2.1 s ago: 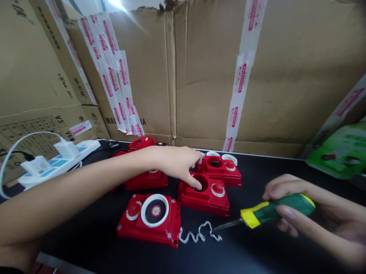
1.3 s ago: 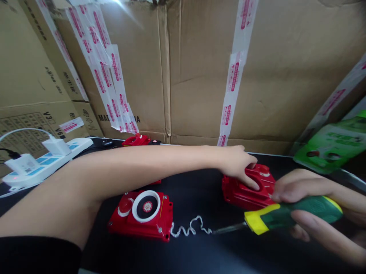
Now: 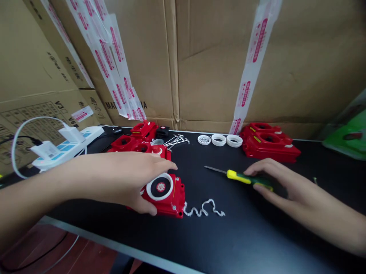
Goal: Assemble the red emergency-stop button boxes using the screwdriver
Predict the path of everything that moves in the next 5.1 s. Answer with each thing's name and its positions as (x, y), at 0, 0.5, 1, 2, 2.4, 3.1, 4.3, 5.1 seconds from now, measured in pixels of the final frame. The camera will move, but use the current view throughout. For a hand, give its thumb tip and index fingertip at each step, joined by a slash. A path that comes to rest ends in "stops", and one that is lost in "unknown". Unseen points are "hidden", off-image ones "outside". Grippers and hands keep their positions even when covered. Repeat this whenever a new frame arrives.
red button box with white ring: (161, 194) (177, 197) (194, 210) (196, 208) (199, 190) (208, 193) (223, 198) (222, 194)
squiggly white sealing strip: (204, 209) (216, 214) (217, 103) (143, 126) (147, 139) stops
left hand: (152, 211)/(173, 169) (173, 219)/(188, 185) (194, 229)/(208, 192) (195, 228)/(207, 187) (208, 210)/(198, 173) (205, 218)/(216, 175) (226, 227)/(229, 177) (230, 227)/(223, 176)
right hand: (252, 181)/(247, 176) (244, 200)/(236, 213) (219, 85)/(222, 90) (149, 118)/(153, 120) (215, 180)/(207, 160) (223, 200)/(223, 181) (223, 200)/(232, 189) (224, 194)/(235, 184)

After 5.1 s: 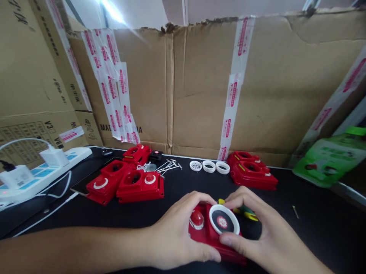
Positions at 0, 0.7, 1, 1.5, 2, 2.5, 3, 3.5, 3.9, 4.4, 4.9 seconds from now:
left hand: (227, 273)/(215, 209) outside/(212, 208) outside/(213, 208) outside/(215, 209) outside/(215, 211) outside/(212, 210) outside/(214, 213) outside/(213, 212) (224, 270)/(222, 207) outside/(221, 211) outside/(211, 214)
right hand: (218, 230)/(227, 218) (221, 226)/(224, 203) (219, 227)/(221, 193) (224, 234)/(218, 194) (219, 228)/(219, 203) (222, 240)/(212, 205) (218, 237)/(219, 200) (221, 236)/(221, 208) (220, 231)/(223, 212) (217, 230)/(233, 221) (220, 238)/(227, 218)

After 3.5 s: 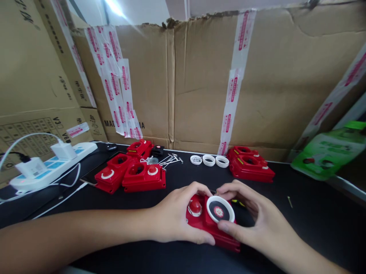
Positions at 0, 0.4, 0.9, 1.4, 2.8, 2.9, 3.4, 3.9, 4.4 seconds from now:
left hand: (215, 250)/(211, 199) (219, 246)/(219, 195) (218, 252)/(218, 198) (217, 255)/(209, 201) (216, 246)/(206, 195) (215, 242)/(206, 196) (218, 243)/(209, 194) (217, 245)/(209, 194) (215, 241)/(208, 195)
right hand: (217, 218)/(218, 195) (216, 214)/(220, 198) (214, 213)/(229, 206) (215, 219)/(223, 204) (215, 211)/(219, 184) (215, 209)/(219, 186) (216, 205)/(216, 185) (214, 210)/(213, 189) (213, 211)/(214, 184)

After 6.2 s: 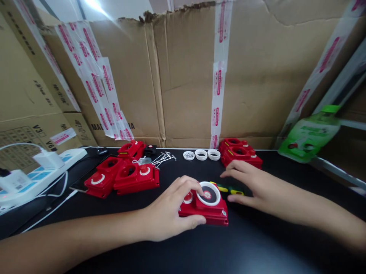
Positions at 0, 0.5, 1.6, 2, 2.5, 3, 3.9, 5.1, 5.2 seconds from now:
green and yellow screwdriver: (225, 190) (241, 166) (246, 178) (234, 180) (234, 179) (237, 179) (225, 169) (232, 171) (232, 171)
red button box with white ring: (204, 204) (201, 200) (198, 197) (197, 197) (197, 196) (197, 196) (196, 191) stops
left hand: (203, 222)/(203, 197) (201, 218)/(206, 192) (196, 209)/(204, 192) (196, 210)/(204, 190) (196, 209)/(204, 189) (197, 210)/(204, 188) (196, 206)/(190, 173) stops
right hand: (226, 197)/(219, 180) (242, 156)/(244, 157) (258, 163)/(250, 166) (254, 176)/(227, 173) (237, 178)/(220, 173) (218, 164)/(225, 164) (204, 160)/(223, 154) (211, 153)/(226, 151) (212, 149)/(228, 148)

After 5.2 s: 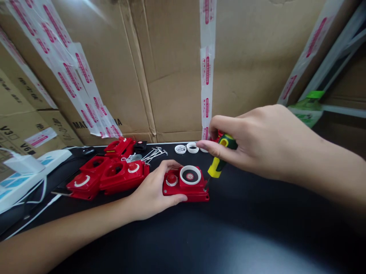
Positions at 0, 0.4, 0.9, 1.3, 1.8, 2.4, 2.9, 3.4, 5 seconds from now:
right hand: (198, 141)/(216, 139) (205, 148)/(200, 152) (207, 148)/(208, 145) (202, 144)/(230, 149) (197, 144)/(228, 149) (205, 149)/(222, 151) (208, 154)/(224, 156) (227, 151)/(199, 141) unknown

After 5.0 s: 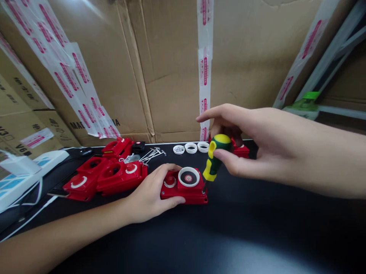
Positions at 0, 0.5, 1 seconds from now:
green and yellow screwdriver: hidden (214, 162) (221, 165)

